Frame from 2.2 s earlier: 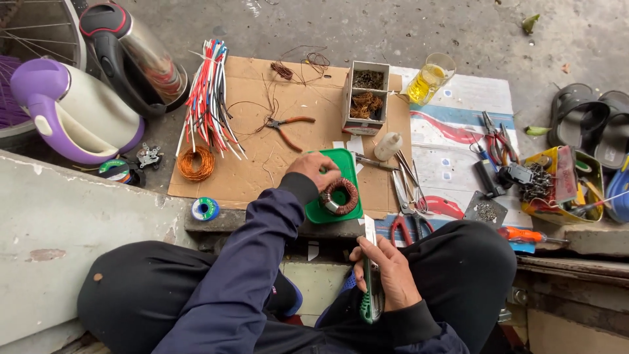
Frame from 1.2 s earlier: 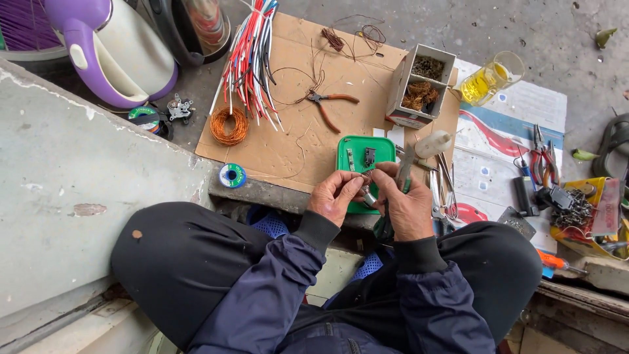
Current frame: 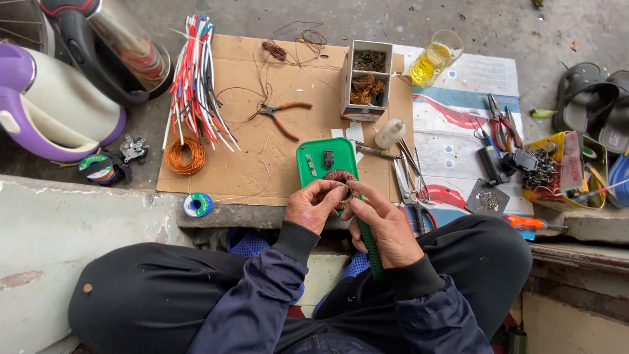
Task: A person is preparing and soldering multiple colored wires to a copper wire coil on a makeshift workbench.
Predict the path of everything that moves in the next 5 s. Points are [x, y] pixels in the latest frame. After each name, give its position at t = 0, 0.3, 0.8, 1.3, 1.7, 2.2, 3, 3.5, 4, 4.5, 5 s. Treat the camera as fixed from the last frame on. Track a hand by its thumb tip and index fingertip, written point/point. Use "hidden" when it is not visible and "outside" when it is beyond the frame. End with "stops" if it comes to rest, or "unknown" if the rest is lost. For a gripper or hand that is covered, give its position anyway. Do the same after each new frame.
copper wire toroid coil: [340, 189] [344, 191] [343, 186] [341, 186] [336, 188] [341, 189] [308, 196] [347, 191] [347, 188] [340, 190] [338, 194]
green-handled utility knife: [368, 238] [396, 224] [435, 191] stops
white two-compartment box of rosin and metal wool: [369, 76] [369, 76] [369, 76] [369, 76] [369, 76] [369, 76] [369, 76] [369, 76] [369, 76] [368, 81] [402, 30]
left hand: [347, 189]/[344, 185] [339, 190]/[335, 185] [329, 187]/[327, 189] [323, 178]/[318, 179] [319, 176]/[312, 176] [319, 183]/[314, 178] [287, 181]/[285, 184] [319, 185]/[317, 183] [321, 185]/[322, 185] [312, 190]/[313, 193] [311, 195]/[315, 193]
right hand: [354, 202]/[348, 182] [396, 181]/[389, 172] [474, 149]/[474, 147] outside [596, 193]/[589, 184] [581, 153]/[583, 156] [555, 171]/[558, 167] [566, 172]/[561, 169] [453, 80]/[456, 75] [394, 54]/[386, 51] [441, 12]/[424, 7]

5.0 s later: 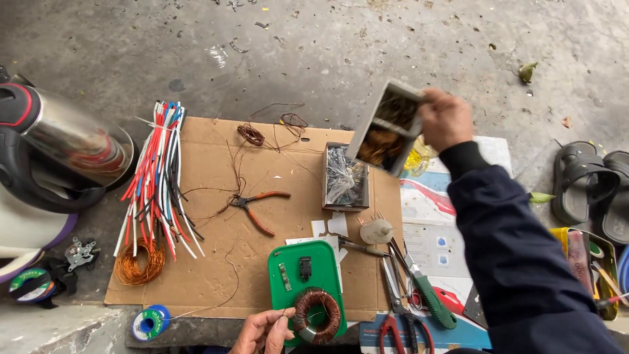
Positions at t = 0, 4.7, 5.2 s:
white two-compartment box of rosin and metal wool: [387, 128] [353, 176] [353, 176]
left hand: [284, 320]/[290, 312] [252, 302]/[243, 290] [250, 313]/[244, 302]
right hand: [429, 109]/[411, 102] outside outside

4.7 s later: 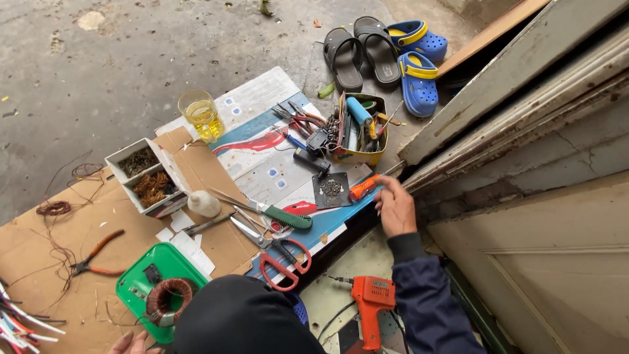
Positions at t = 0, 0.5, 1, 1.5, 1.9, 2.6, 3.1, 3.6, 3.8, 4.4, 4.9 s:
left hand: [148, 335]/[136, 332] [139, 345]/[135, 340] [131, 348]/[142, 345] outside/[125, 345] outside outside [57, 262]/[64, 271] outside outside unknown
right hand: [387, 193]/[373, 180] [362, 236]/[348, 228] [337, 192]/[334, 185] [278, 273]/[279, 241] [285, 275]/[276, 260] [47, 331]/[34, 286] [101, 339]/[121, 309] outside outside unknown

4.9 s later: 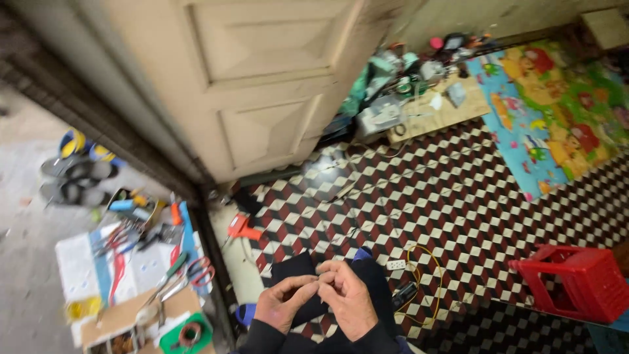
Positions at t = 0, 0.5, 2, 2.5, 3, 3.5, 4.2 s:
left hand: [314, 285]/[317, 278] [417, 198]/[415, 202] [546, 87]/[541, 95] [535, 74]/[536, 82] [551, 84]/[555, 89] [535, 75]/[541, 84] [506, 65]/[495, 67]
right hand: [320, 282]/[318, 269] [430, 195]/[423, 196] [576, 106]/[568, 105] [585, 91]/[572, 92] [614, 84]/[604, 85] [591, 62]/[586, 65] [579, 32]/[566, 43]

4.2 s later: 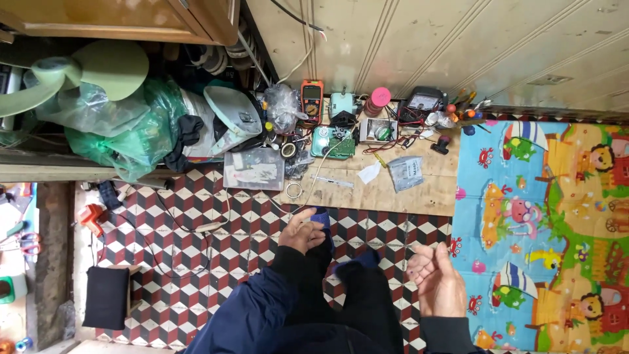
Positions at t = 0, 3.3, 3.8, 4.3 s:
left hand: [311, 222]/[313, 211] [355, 137]/[352, 138] [360, 135]/[355, 132] [368, 146]/[360, 140]

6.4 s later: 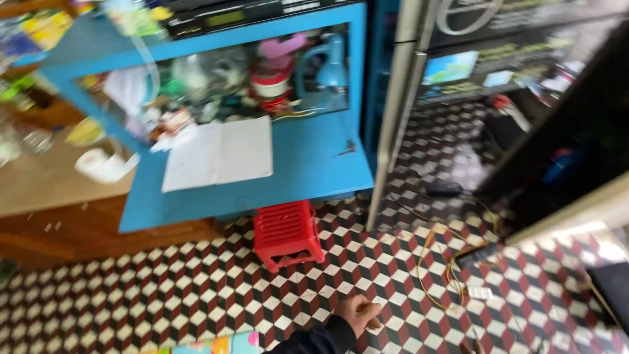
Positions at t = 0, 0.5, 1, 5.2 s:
open white notebook: [219, 152] [219, 152] [216, 151] [292, 143]
left hand: [379, 304]/[378, 313] [260, 238]/[268, 244] [181, 171]/[174, 168] [312, 218]/[298, 223]

